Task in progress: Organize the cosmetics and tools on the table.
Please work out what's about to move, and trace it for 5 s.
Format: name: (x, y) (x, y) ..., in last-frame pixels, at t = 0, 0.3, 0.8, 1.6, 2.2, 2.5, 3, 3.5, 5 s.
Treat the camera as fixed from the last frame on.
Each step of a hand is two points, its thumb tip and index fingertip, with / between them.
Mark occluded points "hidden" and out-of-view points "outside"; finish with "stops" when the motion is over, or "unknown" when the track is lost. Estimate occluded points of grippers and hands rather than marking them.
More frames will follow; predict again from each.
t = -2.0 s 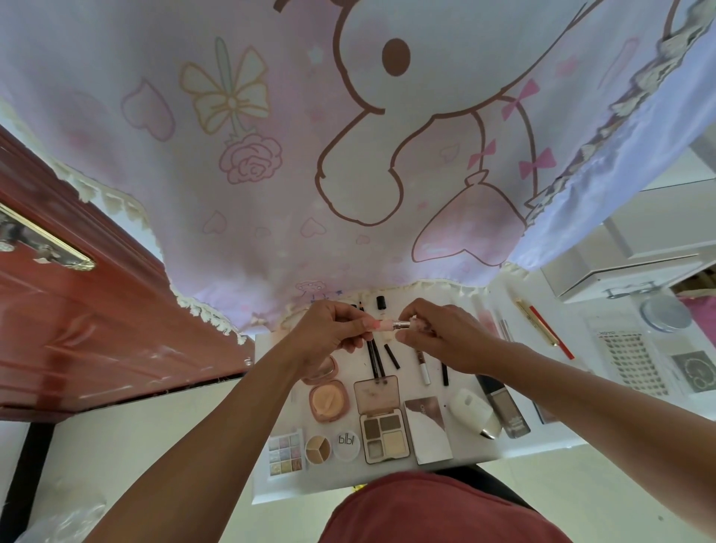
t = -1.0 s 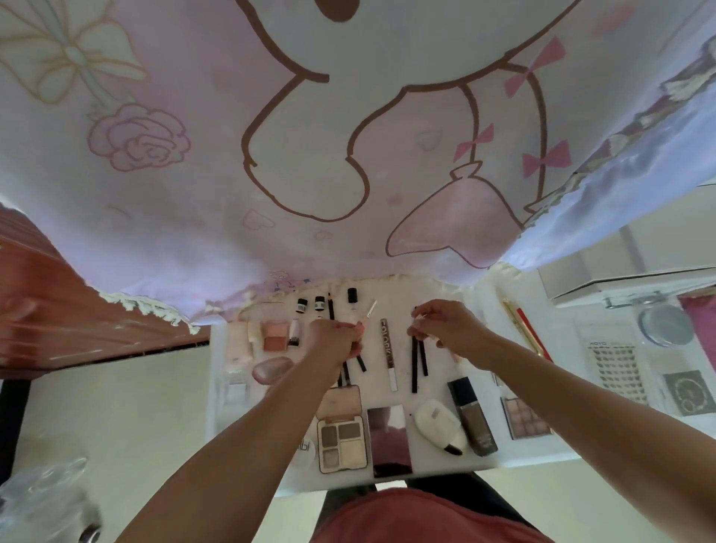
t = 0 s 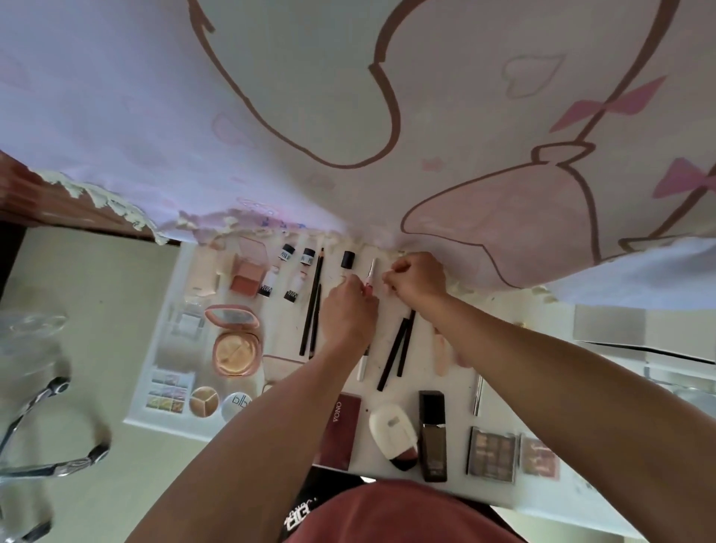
brown lip gloss with white applicator cap: (365, 356) (365, 356) (365, 356) (381, 329) (328, 358) (328, 372) (356, 361) (361, 359) (353, 377)
left hand: (367, 283)/(360, 291) (368, 285)/(359, 294) (352, 305)/(348, 295) (306, 344)/(299, 340) (282, 331)/(287, 347) (283, 332)/(275, 362) (305, 320)/(300, 344) (318, 322)/(312, 348) (327, 329)/(314, 369)
right hand: (385, 277)/(388, 280) (378, 271)/(387, 272) (398, 279)/(403, 281) (388, 315)/(389, 328) (367, 374)/(361, 379) (366, 375)/(355, 406) (386, 355)/(368, 384) (384, 366)/(378, 378) (365, 392)/(367, 389)

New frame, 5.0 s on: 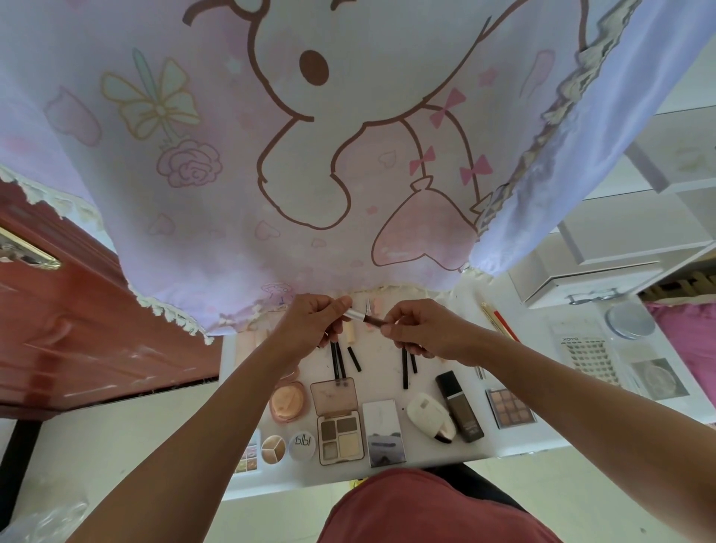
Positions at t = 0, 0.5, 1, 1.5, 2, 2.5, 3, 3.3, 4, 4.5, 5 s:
brown lip gloss with white applicator cap: (373, 320) (374, 322) (372, 315) (391, 311) (404, 312) (392, 301) (398, 308) (396, 309) (373, 383) stops
mirrored rectangular powder compact: (384, 432) (384, 432) (384, 432) (384, 432) (384, 432) (384, 432) (384, 432) (384, 432) (384, 432) (380, 434) (370, 387)
left hand: (349, 298)/(349, 322) (350, 298)/(352, 322) (347, 298)/(345, 321) (350, 295)/(347, 313) (367, 303)/(361, 315) (372, 309)/(368, 305) (382, 314)/(383, 312) (373, 314)/(374, 313) (331, 341)/(329, 338) (316, 390)/(312, 385) (339, 385)/(338, 396)
right hand: (383, 328)/(384, 333) (384, 319)/(379, 335) (384, 331)/(386, 330) (392, 341)/(395, 344) (391, 360)/(397, 361) (380, 356)/(387, 360) (389, 362)/(396, 361) (396, 362)/(398, 358) (383, 415)/(382, 390) (390, 466)/(378, 418) (371, 431)/(372, 377)

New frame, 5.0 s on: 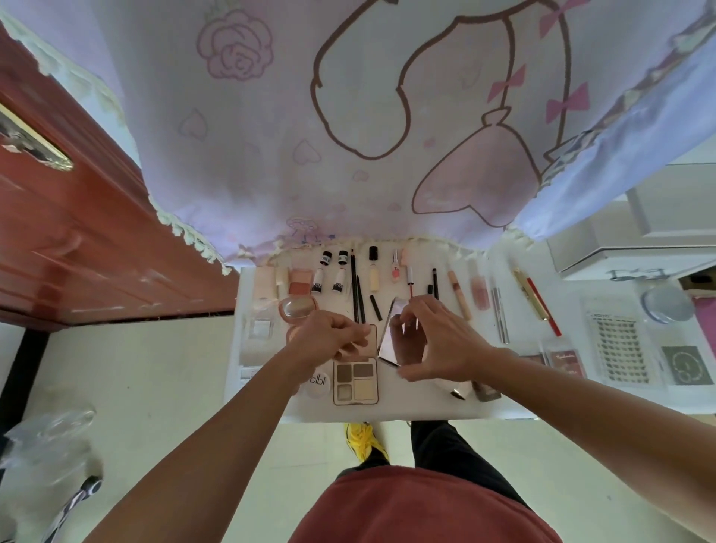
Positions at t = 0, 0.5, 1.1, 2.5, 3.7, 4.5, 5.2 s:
mirrored rectangular powder compact: (401, 333) (399, 287) (409, 286) (388, 249) (389, 252) (399, 263) (410, 246)
left hand: (369, 326)/(366, 337) (381, 292)/(377, 295) (381, 282)/(385, 260) (370, 251)/(367, 227) (364, 226)/(378, 227) (389, 238)/(394, 227) (397, 271)/(405, 225)
right hand: (399, 375)/(403, 323) (403, 290)/(414, 255) (437, 263)/(429, 260) (411, 256)/(406, 246) (417, 270)/(409, 261) (415, 297)/(407, 247) (436, 263)/(419, 239)

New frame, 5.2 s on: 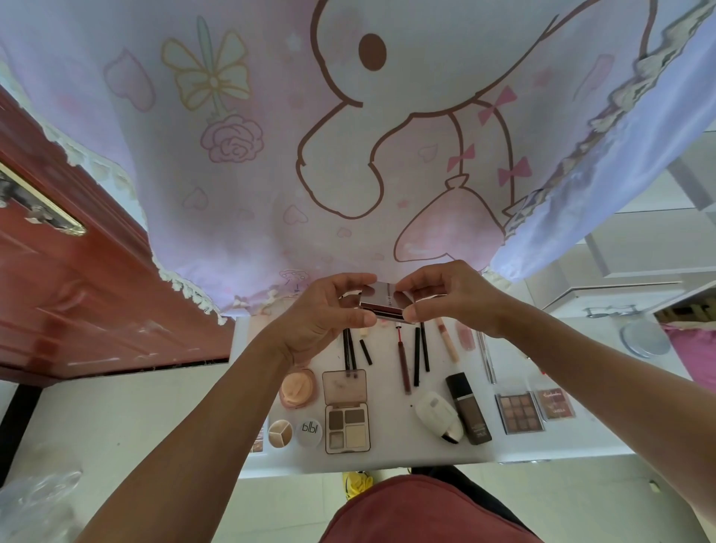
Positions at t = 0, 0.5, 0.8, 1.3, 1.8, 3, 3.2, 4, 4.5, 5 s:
mirrored rectangular powder compact: (384, 301) (380, 303) (382, 302) (373, 300) (369, 304) (377, 296) (379, 283) (382, 321) (380, 301) (372, 300)
left hand: (372, 325)/(380, 282) (368, 323)/(372, 281) (367, 320)/(374, 280) (369, 318)/(368, 280) (368, 323)/(361, 280) (360, 313)/(367, 277) (345, 297)/(353, 276) (361, 299)/(361, 285) (351, 301)/(361, 276) (360, 312)/(360, 277)
right hand: (404, 317)/(393, 294) (398, 326)/(385, 298) (405, 319)/(389, 292) (392, 315)/(386, 308) (389, 318)/(385, 320) (404, 293)/(402, 285) (407, 288)/(402, 281) (392, 294)/(388, 302) (400, 296)/(390, 310) (392, 319)/(384, 304)

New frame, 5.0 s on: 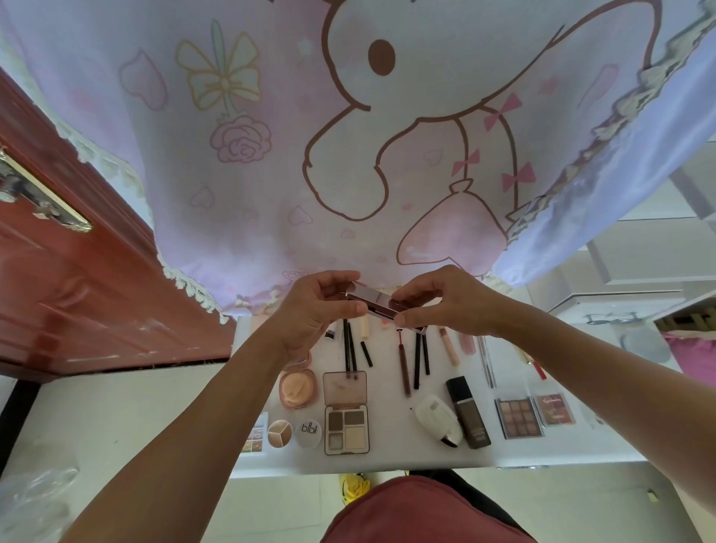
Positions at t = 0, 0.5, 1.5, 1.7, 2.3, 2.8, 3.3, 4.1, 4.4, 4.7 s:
mirrored rectangular powder compact: (376, 301) (383, 304) (388, 293) (389, 314) (393, 292) (383, 297) (377, 288) (383, 290) (385, 296) (389, 289)
left hand: (364, 312)/(364, 278) (358, 306)/(361, 276) (361, 297)/(367, 301) (361, 287)/(363, 284) (363, 290)/(372, 270) (358, 291)/(362, 270) (357, 290)/(363, 267) (364, 290)/(361, 265) (377, 296)/(368, 261) (363, 291)/(366, 263)
right hand: (395, 320)/(387, 306) (398, 304)/(389, 298) (408, 281)/(403, 287) (397, 286)/(393, 298) (408, 289)/(394, 304) (410, 294)/(394, 304) (405, 303)/(393, 298) (403, 319)/(391, 291) (401, 335)/(393, 301) (412, 323)/(396, 294)

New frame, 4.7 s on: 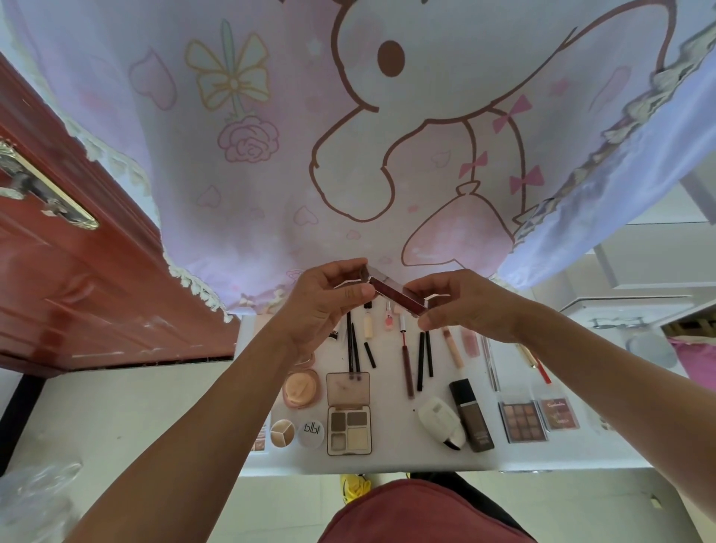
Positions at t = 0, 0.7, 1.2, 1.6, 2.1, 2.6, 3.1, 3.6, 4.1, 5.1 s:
left hand: (369, 293)/(372, 265) (367, 288)/(374, 274) (374, 296)/(370, 265) (369, 287)/(369, 259) (377, 301)/(376, 273) (373, 298)/(376, 271) (382, 299)/(374, 265) (379, 305)/(376, 262) (377, 291)/(373, 254) (374, 312)/(371, 265)
right hand: (418, 326)/(402, 296) (431, 283)/(404, 294) (431, 274)/(410, 289) (420, 289)/(402, 301) (404, 316)/(400, 303) (410, 323)/(400, 283) (414, 322)/(399, 298) (408, 323)/(401, 298) (402, 316)/(398, 292) (431, 271)/(413, 277)

